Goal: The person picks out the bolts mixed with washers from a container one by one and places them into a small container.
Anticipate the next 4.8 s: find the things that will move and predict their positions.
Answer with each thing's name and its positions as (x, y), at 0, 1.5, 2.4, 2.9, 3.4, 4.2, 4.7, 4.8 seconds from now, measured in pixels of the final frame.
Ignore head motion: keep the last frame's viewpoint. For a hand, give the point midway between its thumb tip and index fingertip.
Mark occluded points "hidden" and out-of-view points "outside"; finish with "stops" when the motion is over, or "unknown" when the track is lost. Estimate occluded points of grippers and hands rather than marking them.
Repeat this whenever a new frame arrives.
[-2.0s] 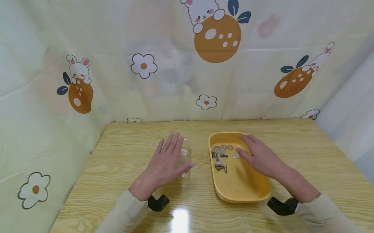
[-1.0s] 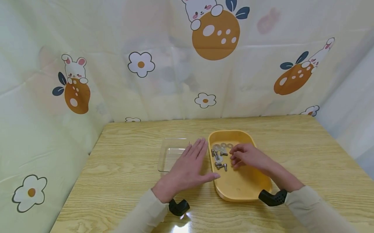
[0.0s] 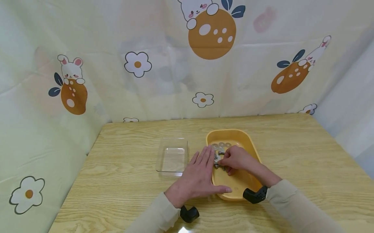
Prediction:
silver metal bolt: (224, 168) hidden hidden (223, 160) (220, 154) (202, 147) (194, 146) (191, 147)
right hand: (226, 163) (228, 162) (225, 157) (225, 153) (222, 148) (208, 145) (199, 144) (197, 145)

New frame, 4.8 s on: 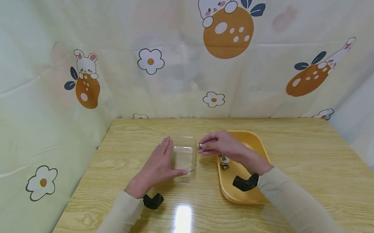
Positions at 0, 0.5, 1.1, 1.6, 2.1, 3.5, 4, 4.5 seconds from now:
silver metal bolt: (202, 147) (186, 148) (178, 152) (179, 155) hidden hidden hidden (174, 169)
right hand: (206, 145) (191, 145) (185, 153) (185, 155) (187, 152) (222, 139) (231, 139) (234, 143)

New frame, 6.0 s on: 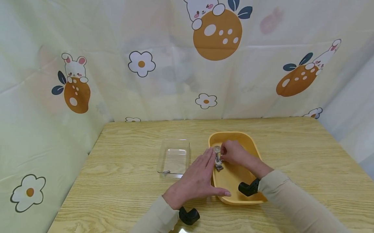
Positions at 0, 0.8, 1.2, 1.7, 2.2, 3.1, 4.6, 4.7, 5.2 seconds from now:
silver metal bolt: hidden (223, 157) (224, 158) (224, 156) (222, 152) (212, 147) (181, 155) (180, 155) (178, 158)
right hand: (226, 155) (224, 152) (225, 151) (226, 150) (225, 147) (216, 143) (185, 150) (184, 151) (183, 153)

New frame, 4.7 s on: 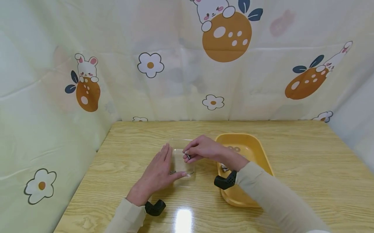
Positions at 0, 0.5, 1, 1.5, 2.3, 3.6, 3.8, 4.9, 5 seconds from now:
silver metal bolt: (188, 155) (186, 158) (181, 170) stops
right hand: (191, 152) (190, 153) (191, 153) (195, 150) (218, 143) (228, 155) (228, 157) (227, 167) (227, 168)

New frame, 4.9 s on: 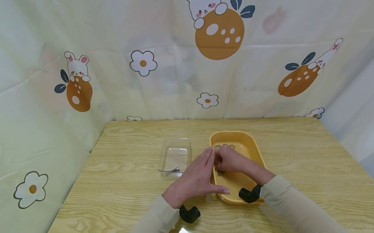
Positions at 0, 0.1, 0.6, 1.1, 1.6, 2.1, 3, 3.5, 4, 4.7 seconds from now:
silver metal bolt: hidden hidden hidden (220, 163) (220, 157) (220, 155) (218, 150) (209, 150) (197, 151) hidden
right hand: (221, 165) (222, 166) (224, 164) (221, 157) (222, 153) (221, 150) (219, 146) (211, 146) (199, 147) (185, 150)

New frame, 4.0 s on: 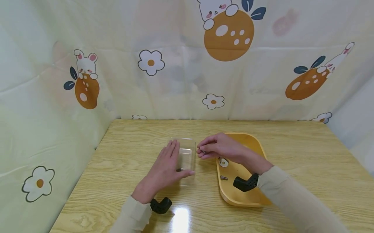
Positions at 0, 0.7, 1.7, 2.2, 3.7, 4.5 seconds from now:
silver metal bolt: (202, 151) hidden hidden (179, 165) hidden hidden
right hand: (205, 148) (190, 151) (188, 153) (188, 153) (216, 140) (233, 143)

